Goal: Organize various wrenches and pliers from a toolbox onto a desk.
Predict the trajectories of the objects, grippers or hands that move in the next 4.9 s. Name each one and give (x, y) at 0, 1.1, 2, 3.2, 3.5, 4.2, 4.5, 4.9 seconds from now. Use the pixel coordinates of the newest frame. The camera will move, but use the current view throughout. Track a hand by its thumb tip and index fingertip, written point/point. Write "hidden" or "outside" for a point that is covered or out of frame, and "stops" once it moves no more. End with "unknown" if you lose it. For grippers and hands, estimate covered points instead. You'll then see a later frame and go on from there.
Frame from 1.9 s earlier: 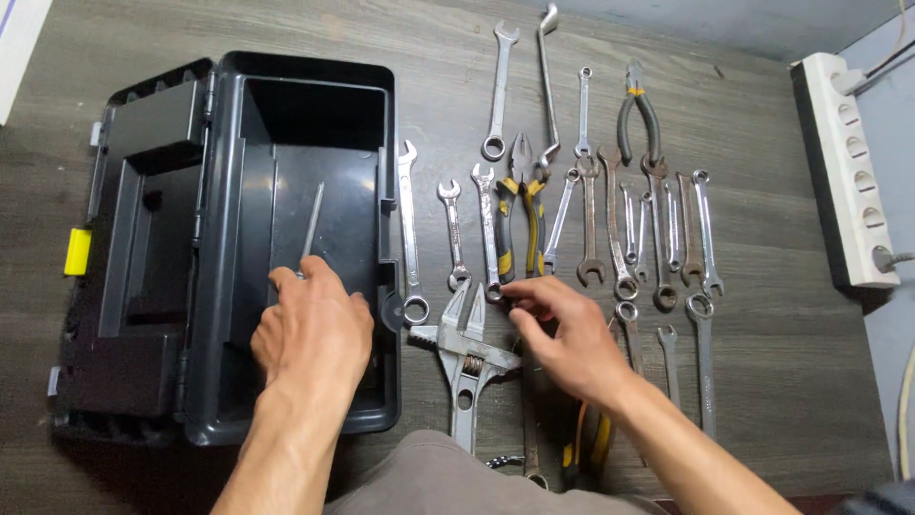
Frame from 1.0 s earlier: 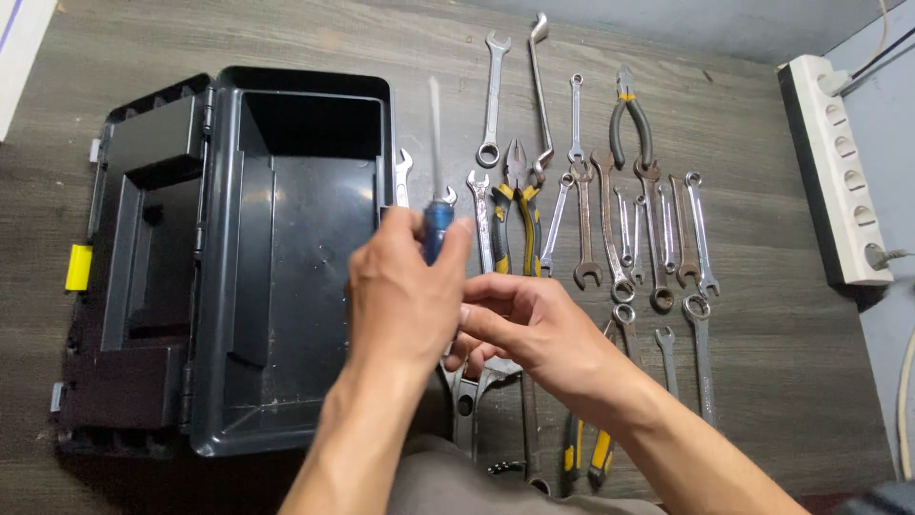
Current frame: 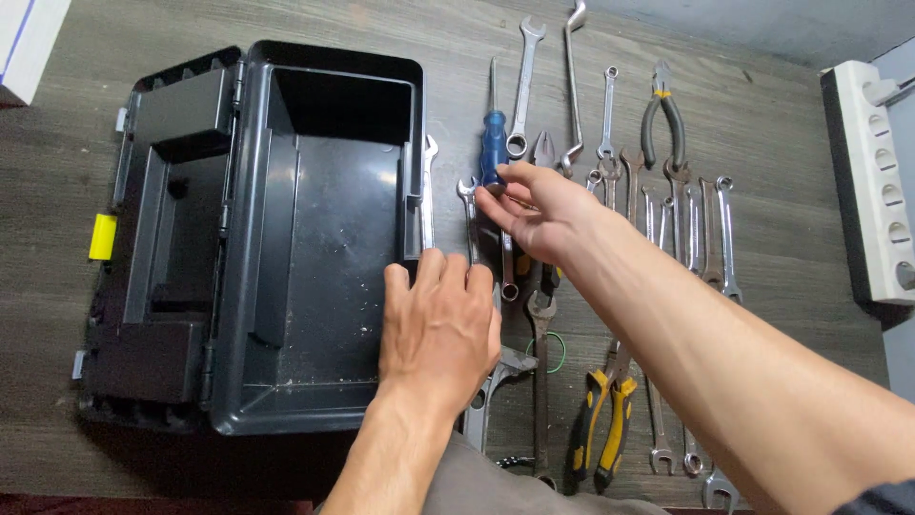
yellow-handled combination pliers: (608, 405) (608, 405) (608, 405) (587, 437) (592, 392) (584, 383) (573, 380) (360, 307)
left hand: (493, 311)/(476, 294) (495, 318)/(477, 305) (480, 366)/(476, 345) (567, 355)/(577, 377) (538, 302)/(565, 298) (541, 281)/(561, 310) (553, 312)/(548, 324) (399, 284)/(345, 247)
right hand: (500, 169)/(503, 179) (618, 339)/(614, 334) (613, 413)/(636, 399) (620, 399)/(583, 373) (707, 368)/(598, 385) (722, 366)/(595, 409) (636, 415)/(615, 351) (602, 402)/(611, 387)

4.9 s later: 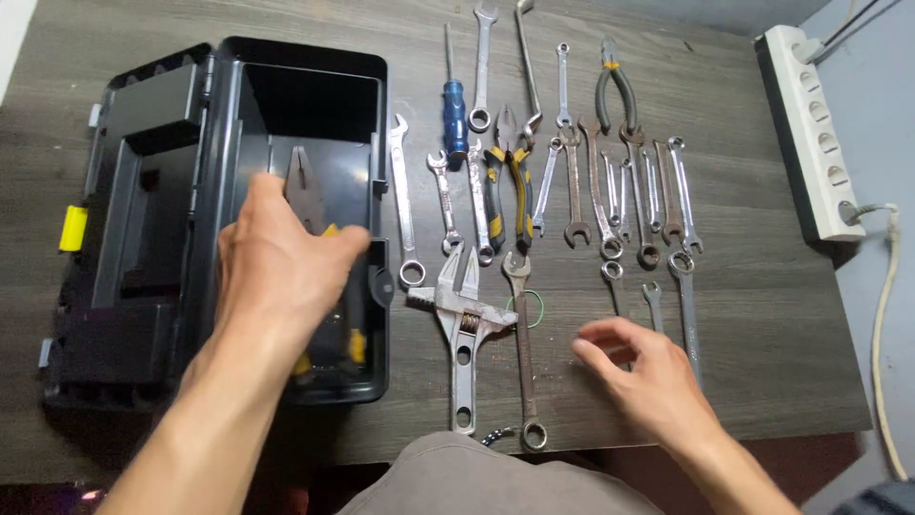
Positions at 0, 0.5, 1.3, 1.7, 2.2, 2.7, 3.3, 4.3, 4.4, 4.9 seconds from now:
yellow-handled combination pliers: (317, 250) (321, 257) (317, 278) stops
medium chrome combination wrench: (619, 300) (624, 325) (597, 307) (554, 342) (542, 305) (553, 264) (545, 291) (435, 189) (363, 192) (336, 259)
left hand: (358, 232)/(302, 200) (342, 257)/(299, 230) (524, 235)/(512, 296) (540, 249)/(536, 275) (491, 256)/(503, 265) (453, 206)/(508, 224) (475, 226)/(515, 267) (455, 195)/(473, 195) (391, 195)/(393, 186) (341, 266)/(345, 268)
right hand: (573, 344)/(583, 333) (623, 353)/(639, 333) (621, 344)/(595, 329) (593, 350)/(591, 321) (614, 339)/(599, 372) (672, 295)/(620, 332) (647, 347)/(627, 318) (600, 328)/(582, 308) (618, 324)/(635, 304) (648, 340)/(662, 322)

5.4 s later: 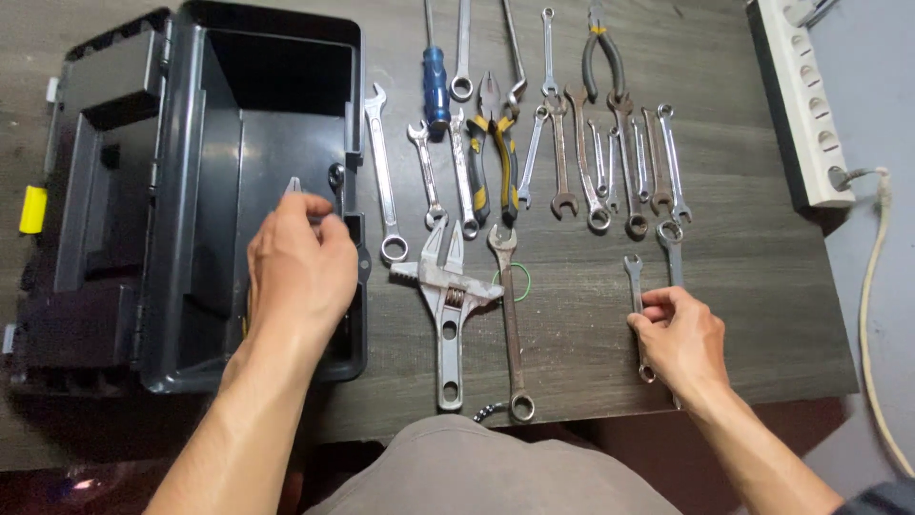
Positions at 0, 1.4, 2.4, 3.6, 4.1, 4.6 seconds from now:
small steel combination wrench: (639, 315) (380, 152) (287, 229) (293, 242) stops
large chrome combination wrench: (676, 275) (676, 275) (693, 326) (564, 222) (557, 205) (559, 202)
left hand: (325, 219)/(320, 209) (400, 177)/(393, 162) (306, 234)/(275, 212) (541, 206)/(536, 219) (521, 195)/(537, 203) (547, 197)/(544, 203)
right hand: (635, 318)/(647, 302) (655, 290)/(683, 273) (677, 304)/(659, 297) (572, 284)/(556, 301) (589, 278)/(582, 238) (587, 262)/(566, 279)

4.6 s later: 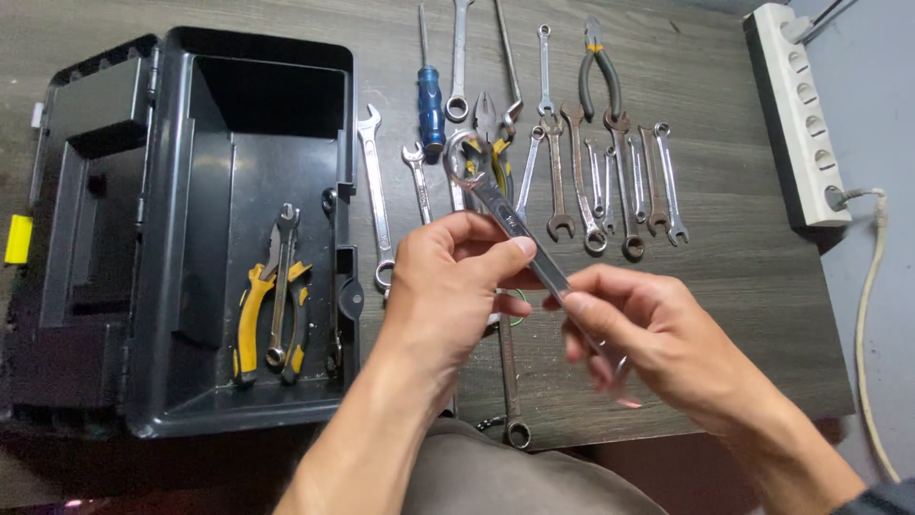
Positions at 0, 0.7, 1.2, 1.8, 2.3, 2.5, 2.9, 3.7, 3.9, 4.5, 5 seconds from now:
large chrome combination wrench: (538, 260) (299, 154) (283, 253) (308, 239) stops
long tarnished combination wrench: (508, 348) (508, 348) (514, 345) (557, 324) (565, 265) (553, 284) (554, 292) (284, 248) (311, 257) (305, 252) (300, 246)
silver adjustable wrench: (431, 345) (431, 345) (431, 345) (431, 345) (431, 345) (431, 345) (431, 345) (431, 345) (431, 345) (431, 345) (453, 356)
left hand: (530, 241)/(529, 245) (332, 114)/(332, 146) (296, 252)/(267, 217) (297, 185)/(296, 169) (564, 229)/(546, 205) (535, 256)/(542, 244) (521, 266)/(533, 256) (305, 249)/(296, 230) (312, 254)/(277, 228) (344, 210)/(326, 175) (405, 294)/(388, 244)
right hand: (575, 302)/(555, 317) (531, 331)/(540, 345) (514, 366)/(538, 365) (566, 339)/(559, 349) (601, 301)/(563, 288) (565, 336)/(562, 293) (594, 314)/(564, 310) (473, 377)/(517, 388) (472, 377)/(517, 385) (435, 378)/(487, 375) (461, 377)/(483, 375)

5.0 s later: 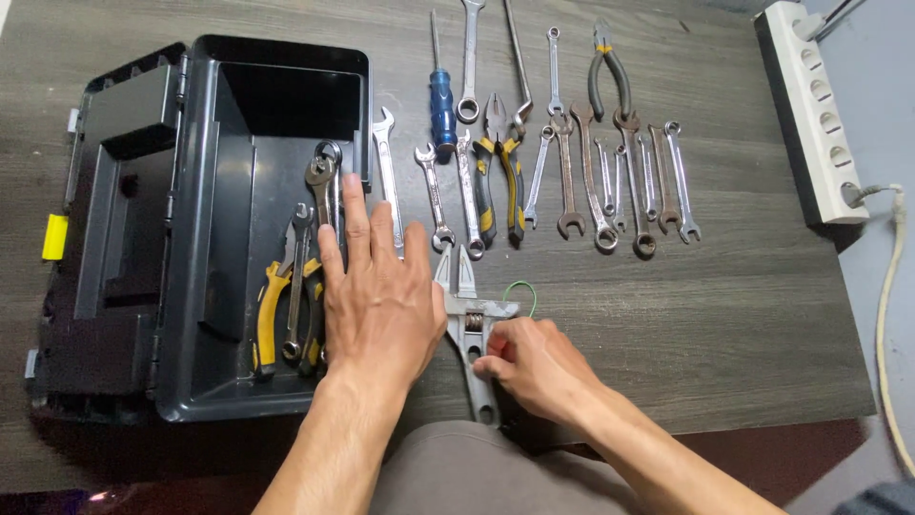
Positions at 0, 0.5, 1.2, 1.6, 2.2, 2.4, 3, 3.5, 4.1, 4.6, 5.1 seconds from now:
silver adjustable wrench: (470, 328) (483, 325) (525, 302) (543, 299) (571, 239) (568, 240) (327, 164) (282, 217) (287, 226) stops
bent rusty combination wrench: (589, 179) (589, 179) (589, 179) (589, 179) (589, 179) (589, 179) (589, 179) (589, 179) (589, 179) (579, 172) (592, 203)
left hand: (422, 281)/(406, 232) (429, 281)/(409, 243) (430, 266)/(409, 241) (429, 259)/(407, 238) (476, 218)/(511, 265) (543, 220)/(568, 264) (366, 199)/(368, 201) (306, 250)/(220, 185) (394, 188)/(339, 127) (400, 251)/(389, 206) (410, 267)/(397, 238)
right hand: (475, 365)/(496, 364) (479, 357)/(519, 355) (536, 329)/(553, 302) (549, 335)/(566, 300) (641, 234)/(545, 294) (629, 242)/(550, 307) (502, 410)/(519, 350) (559, 281)/(565, 277) (605, 229)/(646, 211) (607, 250)/(614, 243) (589, 261)/(616, 262)

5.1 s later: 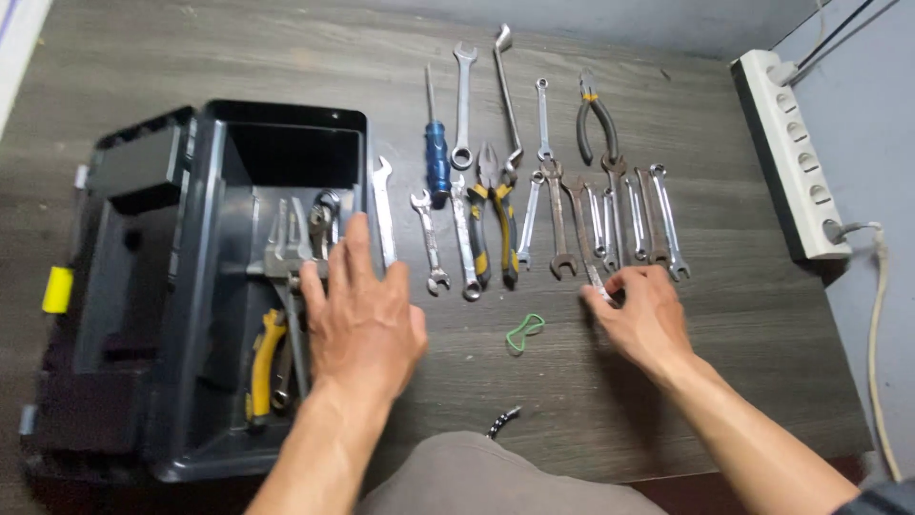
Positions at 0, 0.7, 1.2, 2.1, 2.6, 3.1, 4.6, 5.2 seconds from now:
bent rusty combination wrench: (585, 246) (573, 251) (563, 250) (367, 188) (285, 263) hidden (292, 289) (292, 289)
dark rusty combination wrench: (622, 222) (622, 222) (622, 222) (622, 222) (622, 222) (628, 235) (673, 235) (518, 238)
left hand: (408, 309)/(394, 281) (421, 307)/(401, 275) (421, 306)/(399, 274) (380, 197)/(389, 224) (295, 278)/(269, 267) (348, 251)/(300, 221) (471, 271)/(448, 204) (551, 242)/(511, 241)
right hand: (586, 294)/(612, 294) (596, 299)/(617, 302) (610, 295)/(614, 301) (591, 278)/(597, 277) (606, 286)/(636, 285) (615, 292)/(641, 286) (675, 279)/(660, 300) (552, 341)/(515, 356)

